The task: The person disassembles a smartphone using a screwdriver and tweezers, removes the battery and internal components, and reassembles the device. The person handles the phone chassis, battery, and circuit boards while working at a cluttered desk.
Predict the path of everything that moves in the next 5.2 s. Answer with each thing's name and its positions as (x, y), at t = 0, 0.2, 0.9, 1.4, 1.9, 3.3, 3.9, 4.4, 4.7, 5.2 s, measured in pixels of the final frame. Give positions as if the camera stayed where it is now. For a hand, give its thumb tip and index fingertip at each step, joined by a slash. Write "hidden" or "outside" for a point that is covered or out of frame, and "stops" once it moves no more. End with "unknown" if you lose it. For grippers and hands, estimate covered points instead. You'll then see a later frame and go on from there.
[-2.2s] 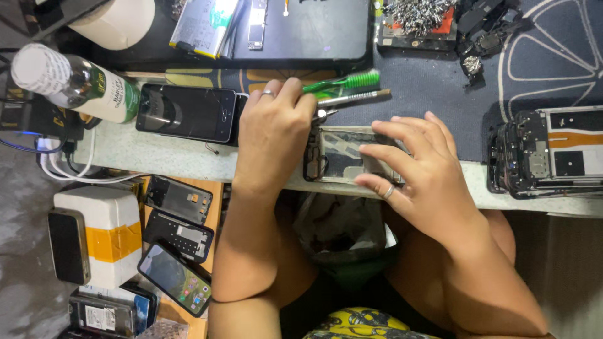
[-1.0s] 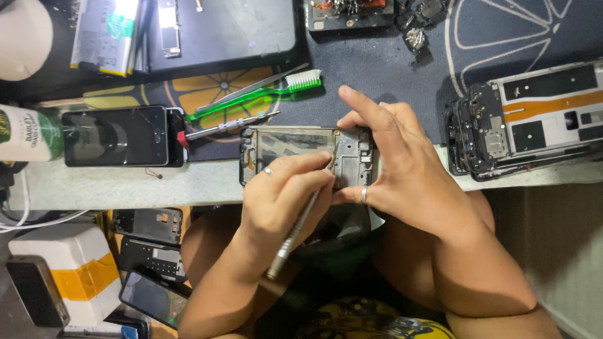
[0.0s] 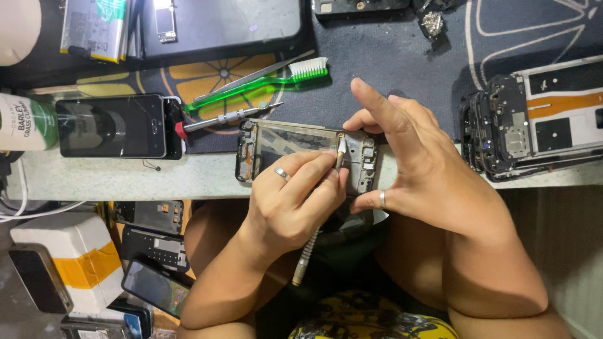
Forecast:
metal craft knife: (319, 212) (318, 212) (316, 212) (313, 211) (303, 214) (302, 205) stops
left hand: (341, 169)/(334, 173) (340, 170)/(333, 174) (340, 170)/(331, 172) (339, 167)/(329, 170) (332, 166)/(328, 160) (327, 170)/(325, 162) (328, 171)/(327, 163) (327, 174)/(326, 164) stops

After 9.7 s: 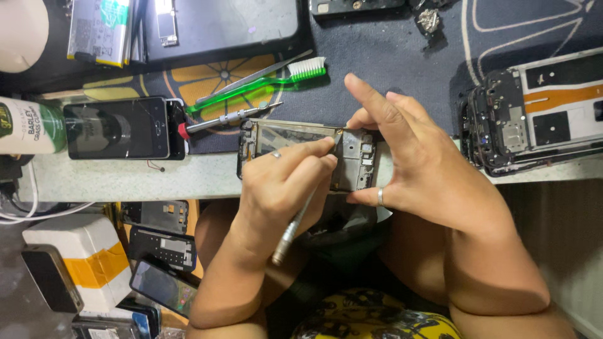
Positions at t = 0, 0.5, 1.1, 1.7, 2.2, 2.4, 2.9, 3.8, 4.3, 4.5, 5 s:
metal craft knife: (307, 200) (327, 204) (326, 205) (330, 207) (333, 205) (335, 206) (327, 210) (330, 205) (325, 206) stops
left hand: (324, 164)/(327, 160) (337, 170)/(335, 160) (333, 169)/(335, 159) (338, 173)/(338, 159) (345, 175)/(341, 161) (347, 171)/(342, 163) (339, 167)/(337, 165) (340, 176)/(340, 162) (336, 161)/(330, 157) stops
right hand: (352, 205)/(350, 79) (355, 201)/(351, 79) (355, 202)/(351, 82) (357, 202)/(351, 82) (361, 198)/(349, 83) (360, 194)/(348, 83) (348, 172)/(344, 95) (344, 137)/(344, 123) (354, 143)/(349, 129) (349, 140)/(345, 126) (349, 118)/(357, 116)

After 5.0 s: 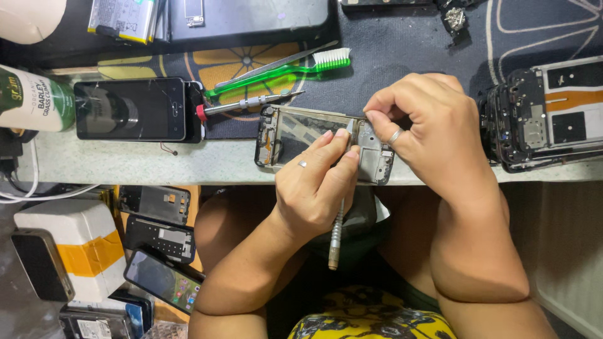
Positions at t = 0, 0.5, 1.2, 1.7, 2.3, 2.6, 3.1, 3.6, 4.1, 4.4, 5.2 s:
metal craft knife: (342, 195) (342, 193) (345, 194) (345, 193) (309, 190) (308, 173) (315, 172) (318, 172) (320, 176) (317, 175) (316, 179)
left hand: (353, 152)/(352, 145) (356, 154)/(353, 145) (356, 154)/(355, 145) (356, 153)/(355, 144) (344, 147)/(339, 143) (348, 143)/(340, 139) (350, 142)/(342, 140) (351, 144)/(345, 140) (348, 141)/(344, 141) (345, 138)/(341, 138) (345, 138)/(336, 145)

